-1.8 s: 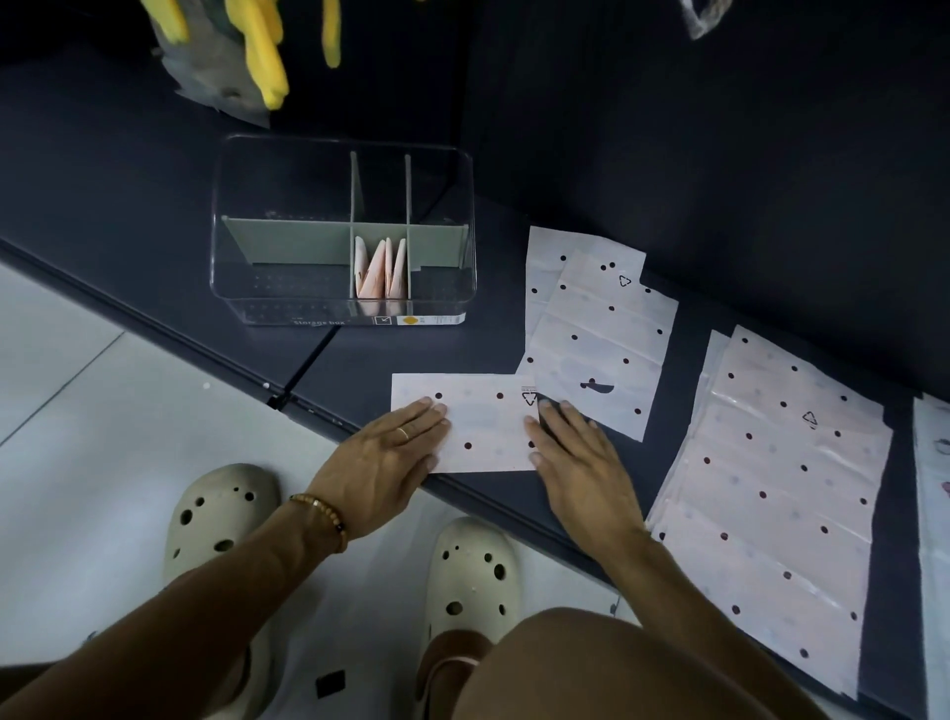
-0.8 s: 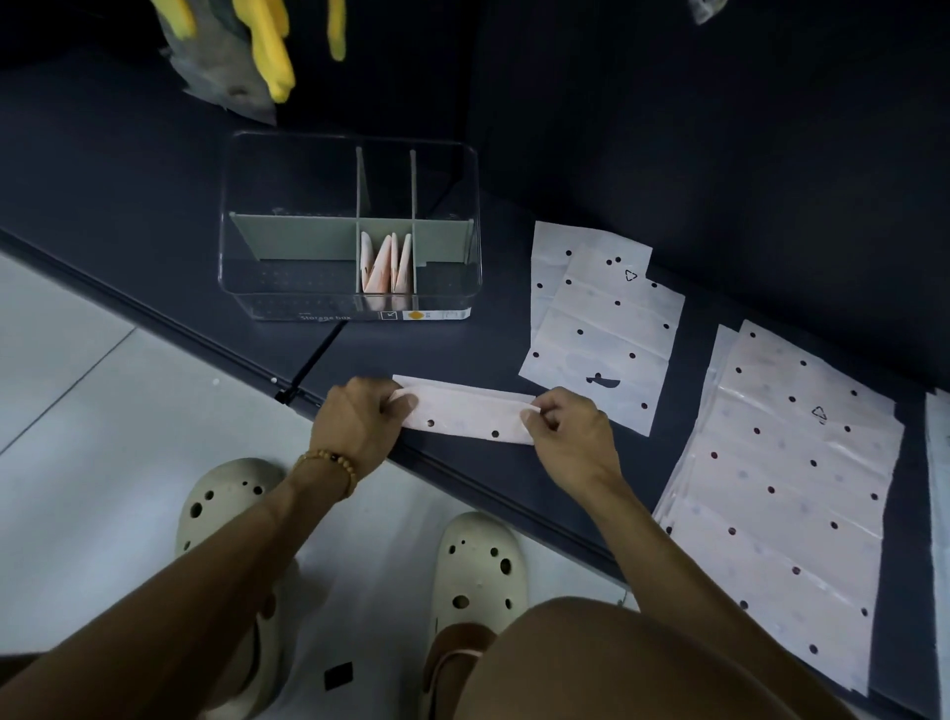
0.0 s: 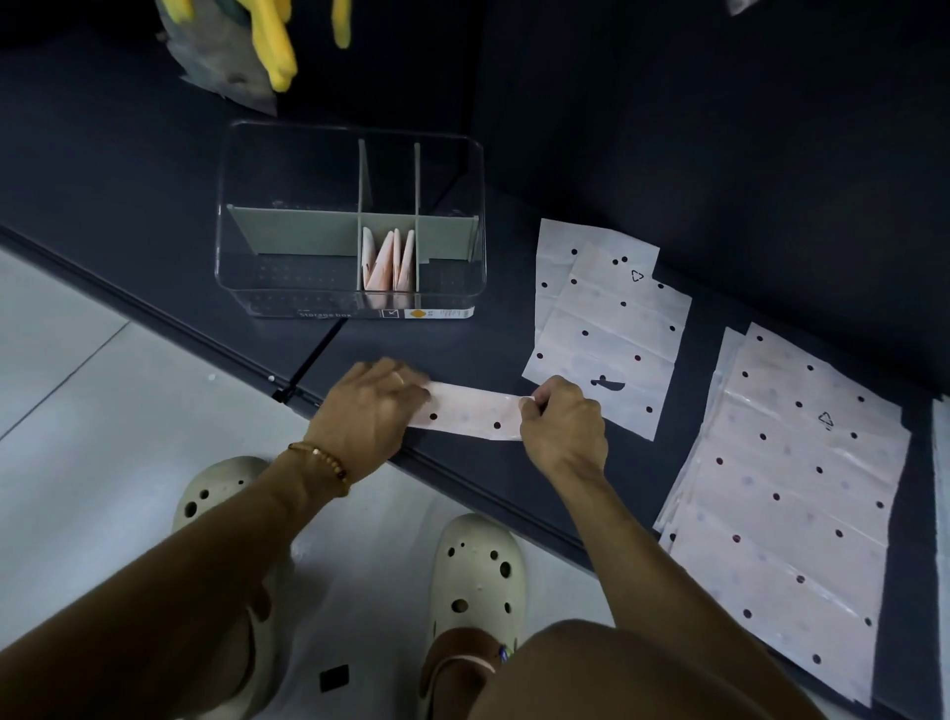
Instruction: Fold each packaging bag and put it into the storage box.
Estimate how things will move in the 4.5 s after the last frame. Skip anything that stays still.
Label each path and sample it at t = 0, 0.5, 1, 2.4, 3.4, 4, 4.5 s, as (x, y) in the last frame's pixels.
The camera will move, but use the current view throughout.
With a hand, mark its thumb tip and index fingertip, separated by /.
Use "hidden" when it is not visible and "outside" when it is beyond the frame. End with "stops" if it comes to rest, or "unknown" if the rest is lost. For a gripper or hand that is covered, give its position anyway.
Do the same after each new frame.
pink polka-dot packaging bag: (465, 411) (468, 412) (462, 412) (453, 397) (491, 410) (465, 405) (467, 413)
left hand: (403, 415)/(420, 391) (402, 425)/(421, 390) (411, 437)/(412, 409) (442, 381)/(423, 394) (483, 416)/(491, 399) (427, 400)/(437, 363) (452, 385)/(454, 381)
right hand: (529, 393)/(536, 398) (412, 447)/(433, 382) (487, 466)/(497, 414) (471, 384)/(479, 391) (480, 447)/(495, 393) (480, 447)/(498, 392) (479, 439)/(496, 387)

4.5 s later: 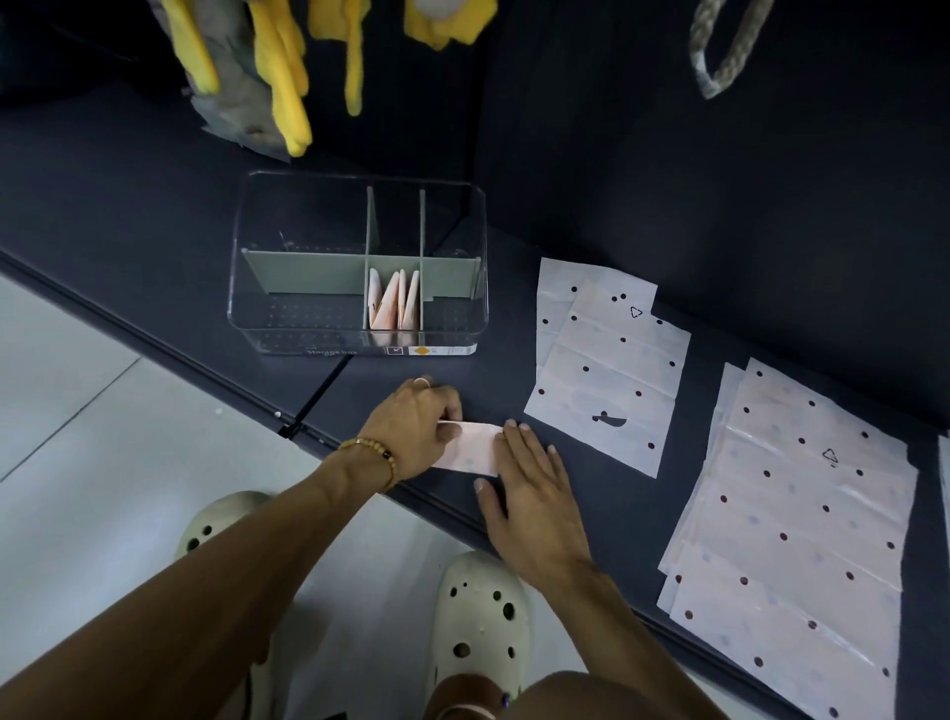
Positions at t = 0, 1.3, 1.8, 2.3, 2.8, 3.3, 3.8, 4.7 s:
pink polka-dot packaging bag: (469, 448) (388, 297) (406, 302) stops
pink polka-dot packaging bag: (610, 377) (610, 377) (610, 377) (610, 367) (607, 380) (507, 427) (500, 447) (499, 446)
left hand: (454, 420)/(456, 417) (372, 301)/(362, 303) (360, 301)/(366, 299) (545, 387)/(547, 365) (561, 398)/(573, 392) (443, 441)/(437, 453) (443, 427)/(416, 455) (437, 453)/(452, 409)
right hand: (481, 475)/(498, 423) (401, 293)/(406, 297) (434, 287)/(421, 296) (616, 415)/(637, 385) (633, 430)/(625, 410) (538, 497)/(521, 462) (555, 455)/(559, 472) (559, 449)/(557, 466)

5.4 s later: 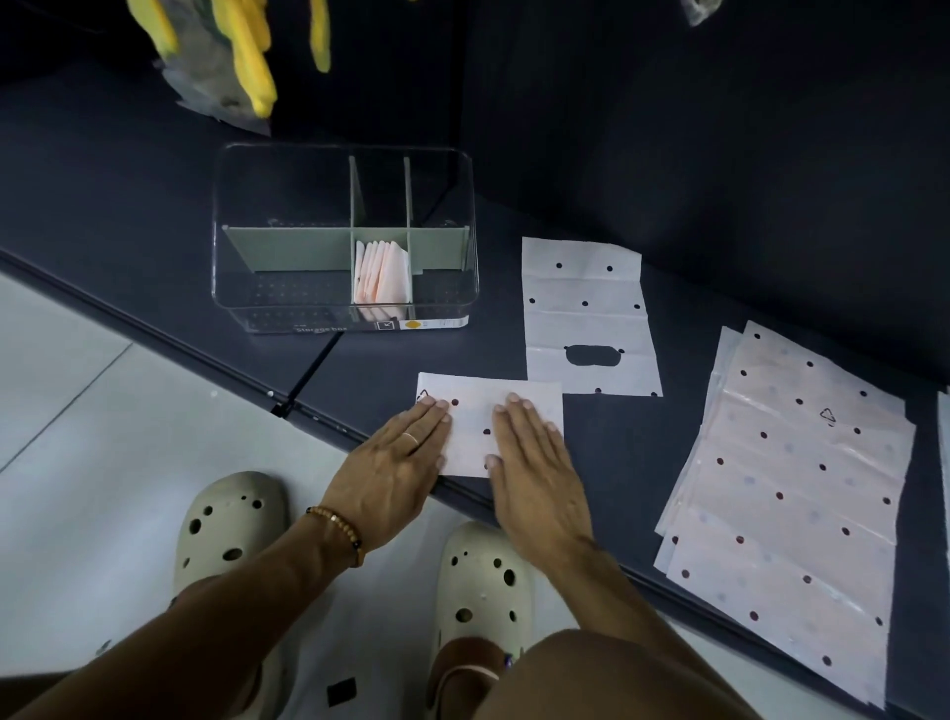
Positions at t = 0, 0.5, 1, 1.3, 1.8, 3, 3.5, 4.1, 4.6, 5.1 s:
pink polka-dot packaging bag: (485, 426) (491, 427) (487, 417) (482, 415) (487, 416) (466, 431) (462, 405) (466, 405) (480, 411) (494, 417)
left hand: (440, 454)/(442, 419) (453, 461)/(449, 438) (432, 408)/(438, 410) (429, 395)/(408, 416) (416, 427)/(442, 403) (434, 500)/(422, 458) (459, 428)/(448, 442) (450, 399)/(436, 389) (460, 412)/(453, 399) (481, 427)/(498, 400)
right hand: (493, 455)/(502, 403) (534, 479)/(533, 449) (540, 424)/(539, 422) (537, 402)/(540, 401) (536, 393)/(539, 398) (489, 473)/(483, 437) (487, 423)/(481, 432) (492, 406)/(488, 406) (495, 454)/(506, 409) (491, 460)/(509, 406)

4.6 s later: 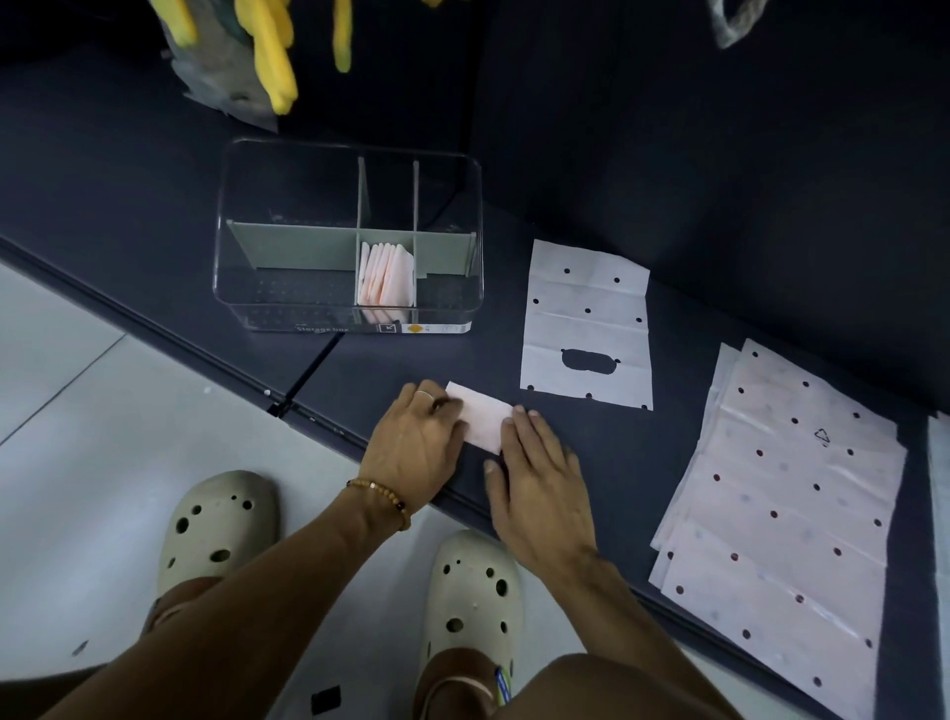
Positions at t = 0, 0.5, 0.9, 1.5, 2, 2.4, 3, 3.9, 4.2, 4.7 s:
pink polka-dot packaging bag: (479, 419) (493, 424) (474, 418) (475, 400) (460, 298) (406, 273) (390, 273) (406, 277) stops
pale polka-dot packaging bag: (588, 322) (588, 322) (588, 322) (588, 322) (588, 322) (588, 322) (588, 322) (584, 341) (579, 355) (531, 394)
left hand: (460, 418)/(453, 405) (479, 435)/(498, 408) (415, 391)/(422, 363) (464, 389)/(465, 385) (407, 287)/(364, 249) (367, 267)/(348, 244) (368, 292)/(359, 282) (559, 408)/(552, 340) (536, 396)/(551, 376) (478, 393)/(458, 421)
right hand: (493, 462)/(506, 417) (490, 469)/(509, 414) (490, 468)/(510, 416) (496, 401)/(487, 382) (481, 305)/(469, 289) (415, 274)/(408, 250) (391, 278)/(386, 283) (605, 431)/(603, 404) (611, 433)/(605, 437) (536, 506)/(540, 434)

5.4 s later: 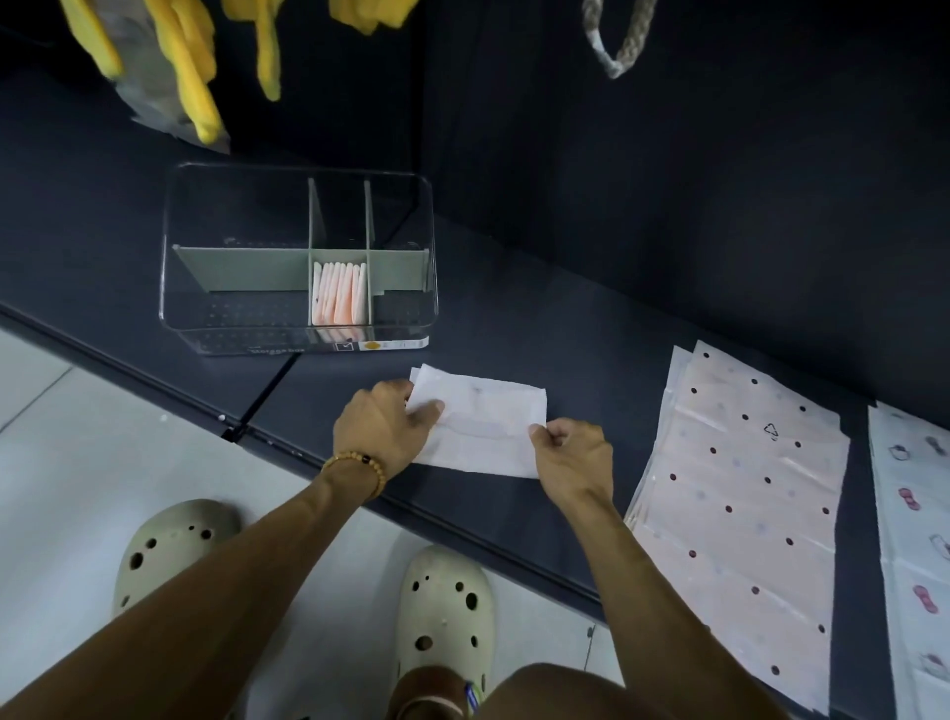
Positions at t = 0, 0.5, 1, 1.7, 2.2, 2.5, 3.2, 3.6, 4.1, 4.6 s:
pale polka-dot packaging bag: (478, 423) (476, 421) (475, 422) (480, 421) (479, 419) (473, 424) (464, 423) (468, 423) (443, 444) (448, 415)
left hand: (435, 394)/(411, 413) (418, 402)/(406, 377) (452, 438)/(465, 393) (464, 441)/(458, 421) (433, 407)/(428, 413) (426, 394)/(404, 404) (410, 433)/(423, 406) (415, 432)/(428, 396) (405, 522)/(394, 467) (427, 445)/(400, 470)
right hand: (539, 424)/(535, 447) (534, 413)/(540, 428) (468, 451)/(478, 407) (502, 476)/(503, 462) (518, 430)/(523, 435) (523, 409)/(522, 414) (498, 417)/(502, 391) (484, 461)/(501, 403) (476, 482)/(467, 446) (444, 455)/(434, 459)

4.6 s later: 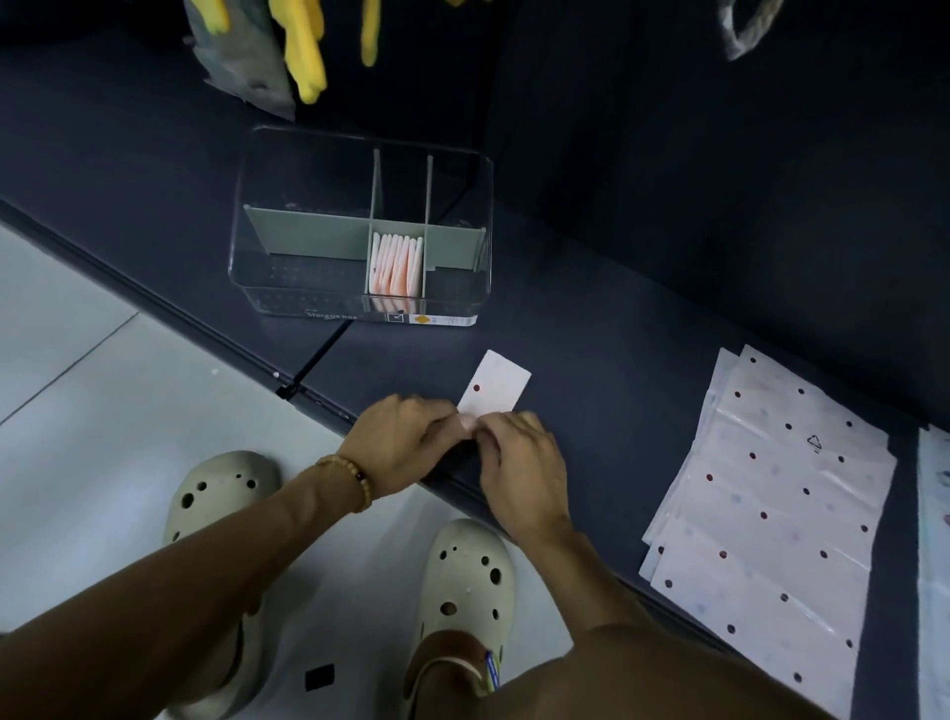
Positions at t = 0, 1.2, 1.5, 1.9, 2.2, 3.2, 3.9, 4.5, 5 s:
pale polka-dot packaging bag: (490, 393) (503, 409) (515, 409) (532, 419) (529, 425) (507, 390) (458, 259) (410, 248) (411, 247)
left hand: (474, 419)/(444, 441) (496, 388)/(508, 365) (497, 391)/(494, 387) (518, 414)/(532, 393) (526, 413)/(551, 386) (506, 371)/(504, 368) (412, 267)/(379, 235) (404, 272)/(379, 237) (377, 268)/(376, 235)
right hand: (486, 431)/(475, 434) (533, 410)/(525, 400) (550, 408)/(547, 395) (511, 460)/(545, 408) (512, 462)/(544, 411) (531, 391)/(527, 369) (477, 277)/(480, 272) (425, 262)/(422, 261) (423, 257)/(423, 241)

